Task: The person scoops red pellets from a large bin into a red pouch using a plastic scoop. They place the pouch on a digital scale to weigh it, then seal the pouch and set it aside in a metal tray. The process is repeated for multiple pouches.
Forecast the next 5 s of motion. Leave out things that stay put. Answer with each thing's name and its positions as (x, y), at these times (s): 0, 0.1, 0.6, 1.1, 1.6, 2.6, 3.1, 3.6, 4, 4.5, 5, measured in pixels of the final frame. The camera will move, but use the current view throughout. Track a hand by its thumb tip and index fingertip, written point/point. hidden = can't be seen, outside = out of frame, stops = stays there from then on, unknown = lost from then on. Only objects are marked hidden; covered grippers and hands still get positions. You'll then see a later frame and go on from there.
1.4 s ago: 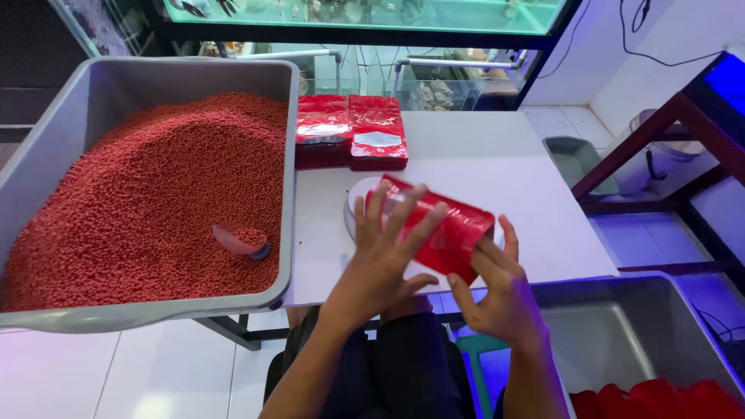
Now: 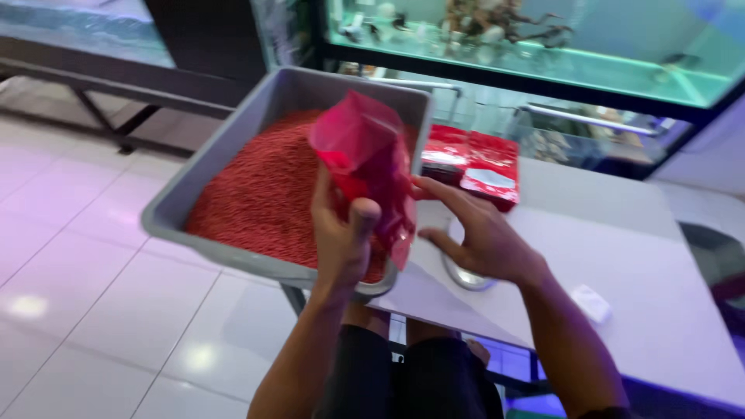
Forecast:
red plastic pouch: (372, 169) (315, 163) (223, 158) (246, 170) (268, 176) (287, 177) (268, 170) (282, 178) (284, 182) (275, 175) (277, 175)
clear plastic scoop with blue cap: hidden hidden (351, 239) (354, 236) (356, 195) (348, 118) (312, 234) (368, 137) (306, 134) (342, 180) (360, 189)
left hand: (371, 215)/(358, 148) (308, 201)/(304, 145) (237, 165)/(214, 130) (265, 178)/(233, 145) (298, 204)/(249, 144) (309, 204)/(263, 148) (289, 190)/(244, 146) (303, 204)/(260, 151) (306, 206)/(266, 152) (297, 199)/(255, 149) (297, 198)/(256, 149)
right hand: (418, 235)/(414, 179) (397, 209)/(377, 186) (355, 233)/(339, 240) (371, 236)/(340, 235) (380, 207)/(376, 188) (391, 129)/(357, 101) (332, 238)/(318, 229) (398, 147)/(381, 124) (354, 136)/(324, 116) (354, 179)/(335, 171) (380, 190)/(368, 183)

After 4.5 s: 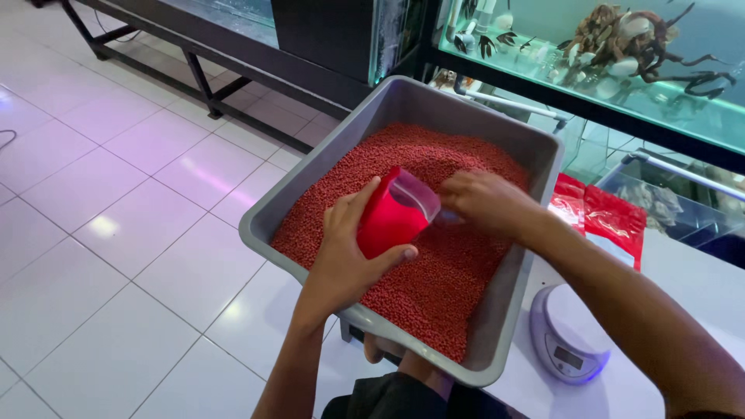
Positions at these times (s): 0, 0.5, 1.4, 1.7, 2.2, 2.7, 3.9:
clear plastic scoop with blue cap: (446, 219) (473, 242) (464, 175) (433, 303) (489, 226) (444, 196) (483, 236)
right hand: (457, 218)/(437, 205) (497, 249)/(478, 232) (503, 196)/(478, 159) (449, 316)/(420, 298) (522, 228)/(500, 216) (479, 210)/(465, 182) (513, 245)/(490, 230)

